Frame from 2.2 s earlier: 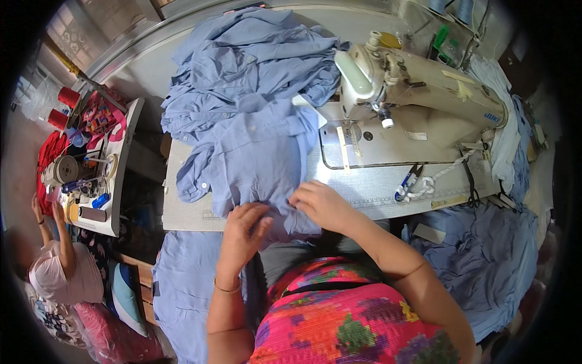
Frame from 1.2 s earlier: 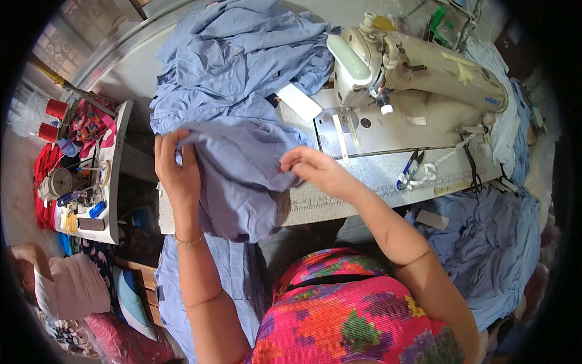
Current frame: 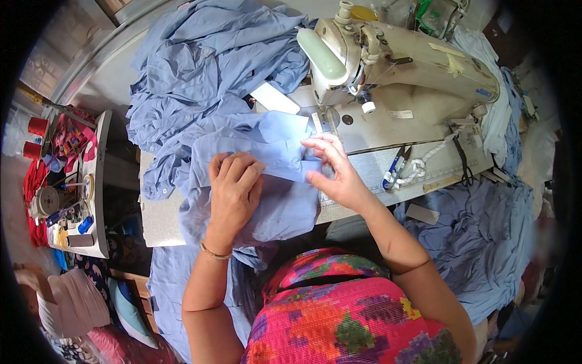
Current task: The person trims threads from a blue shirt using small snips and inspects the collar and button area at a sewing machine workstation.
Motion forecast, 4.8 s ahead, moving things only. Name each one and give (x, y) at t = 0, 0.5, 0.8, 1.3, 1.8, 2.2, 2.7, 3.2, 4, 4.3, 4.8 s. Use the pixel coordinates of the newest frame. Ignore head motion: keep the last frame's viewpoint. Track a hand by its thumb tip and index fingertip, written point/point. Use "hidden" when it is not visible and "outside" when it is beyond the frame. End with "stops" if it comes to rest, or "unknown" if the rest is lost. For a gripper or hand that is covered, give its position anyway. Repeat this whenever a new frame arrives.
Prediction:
left hand: (259, 176)/(261, 165) (262, 181)/(264, 172) (264, 194)/(267, 187) (269, 163)/(264, 154) (278, 161)/(280, 161) (286, 178)/(284, 173) (286, 177)/(288, 176) (291, 170)/(292, 172) (317, 219)/(308, 203) (282, 180)/(288, 189) (285, 193)/(293, 184)
right hand: (311, 177)/(307, 144) (291, 167)/(281, 157) (298, 172)/(281, 157) (289, 165)/(280, 156) (290, 176)/(280, 147) (290, 168)/(283, 141) (293, 167)/(285, 143) (305, 155)/(296, 137) (313, 169)/(299, 146) (301, 187)/(294, 164) (311, 155)/(304, 144)

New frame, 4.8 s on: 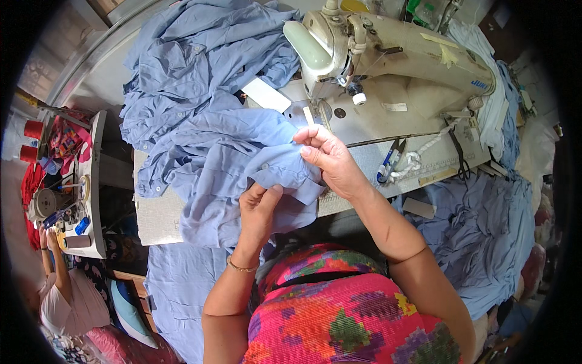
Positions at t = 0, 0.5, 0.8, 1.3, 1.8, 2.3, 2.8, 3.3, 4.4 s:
light blue button-up shirt: (236, 168) (237, 168) (237, 168) (236, 170) (234, 169) (233, 170) (228, 171) (219, 168) (224, 168)
left hand: (277, 188)/(285, 179) (274, 184)/(281, 180) (276, 180)/(284, 183) (275, 172)/(269, 158) (287, 180)/(288, 179) (262, 190)/(261, 184) (287, 185)/(262, 158) (245, 170)/(253, 158) (273, 176)/(274, 177)
right hand: (302, 149)/(295, 139) (296, 193)/(296, 166) (298, 173)/(292, 161) (294, 173)/(287, 163) (302, 153)/(293, 142) (286, 173)/(278, 144) (273, 168)/(266, 184) (280, 146)/(279, 143) (287, 175)/(284, 168)

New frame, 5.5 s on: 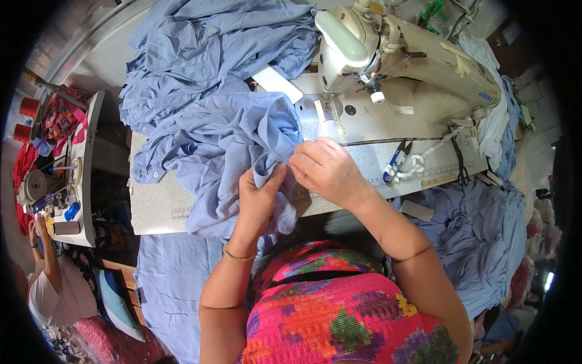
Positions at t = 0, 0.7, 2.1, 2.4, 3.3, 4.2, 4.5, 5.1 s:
light blue button-up shirt: (232, 157) (229, 155) (228, 157) (228, 158) (246, 164) (254, 157) stops
left hand: (283, 166)/(286, 170) (282, 168)/(283, 165) (282, 175)/(283, 174) (282, 175)/(283, 172) (321, 208)/(317, 180) (311, 183)/(303, 144) (309, 161)/(304, 149) (307, 154)/(303, 149)
right hand: (296, 168)/(297, 161) (288, 161)/(288, 154) (323, 137)/(320, 133) (296, 167)/(292, 161) (314, 173)/(298, 159) (338, 147)/(316, 151) (342, 147)/(317, 145) (338, 156)/(327, 151)

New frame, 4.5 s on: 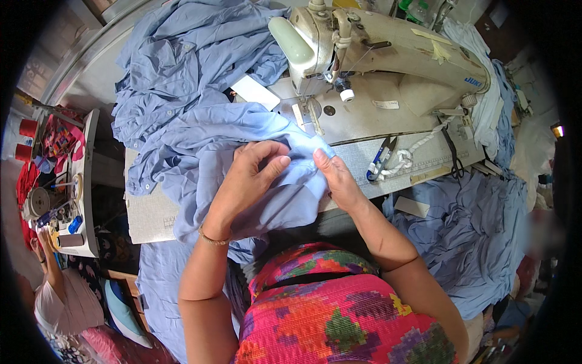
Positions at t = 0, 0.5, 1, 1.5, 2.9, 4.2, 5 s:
left hand: (286, 166)/(281, 154) (283, 159)/(280, 155) (279, 153)/(279, 153) (285, 168)/(281, 167) (285, 181)/(287, 164) (288, 175)/(291, 173) (281, 171)/(287, 161)
right hand: (316, 150)/(294, 149) (316, 158)/(307, 154) (294, 181)/(290, 165) (299, 180)/(297, 172) (296, 171)/(294, 156) (294, 158)/(290, 147) (381, 113)/(378, 102)

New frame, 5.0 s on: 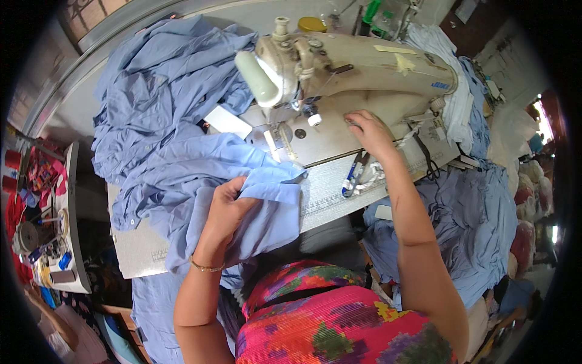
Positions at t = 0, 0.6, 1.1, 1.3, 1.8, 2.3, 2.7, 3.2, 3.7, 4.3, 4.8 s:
blue-handled thread snips on a white cord: (355, 174) (356, 172) (360, 170) (361, 178) (293, 200) (295, 198) (294, 197) (294, 197) (293, 197) (289, 189) (281, 187)
left hand: (261, 196)/(265, 185) (263, 185)/(267, 183) (261, 181)/(268, 186) (264, 179)/(270, 188) (268, 184)/(272, 197) (270, 184)/(268, 201) (269, 185)/(269, 200) (273, 192)/(272, 199) (268, 192)/(279, 190) (272, 197)/(275, 202) (268, 192)/(276, 191)
right hand: (354, 128)/(350, 117) (352, 188)/(361, 170) (363, 181)/(362, 159) (361, 184)/(357, 166) (295, 209)/(292, 193) (296, 207)/(294, 191) unknown

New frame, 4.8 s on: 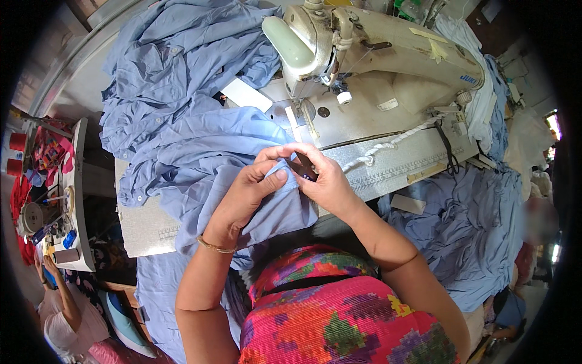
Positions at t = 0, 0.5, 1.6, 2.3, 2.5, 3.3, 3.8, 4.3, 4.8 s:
blue-handled thread snips on a white cord: (303, 167) (321, 185) (311, 180) (305, 180) (315, 182) (310, 181) (314, 184) stops
right hand: (292, 175)/(289, 146) (313, 192)/(311, 178) (310, 189)/(312, 175) (302, 186)/(303, 173) (306, 186)/(307, 170) (309, 188)/(310, 174) (304, 189)/(306, 173) (303, 187)/(306, 169) (305, 191)/(306, 174)

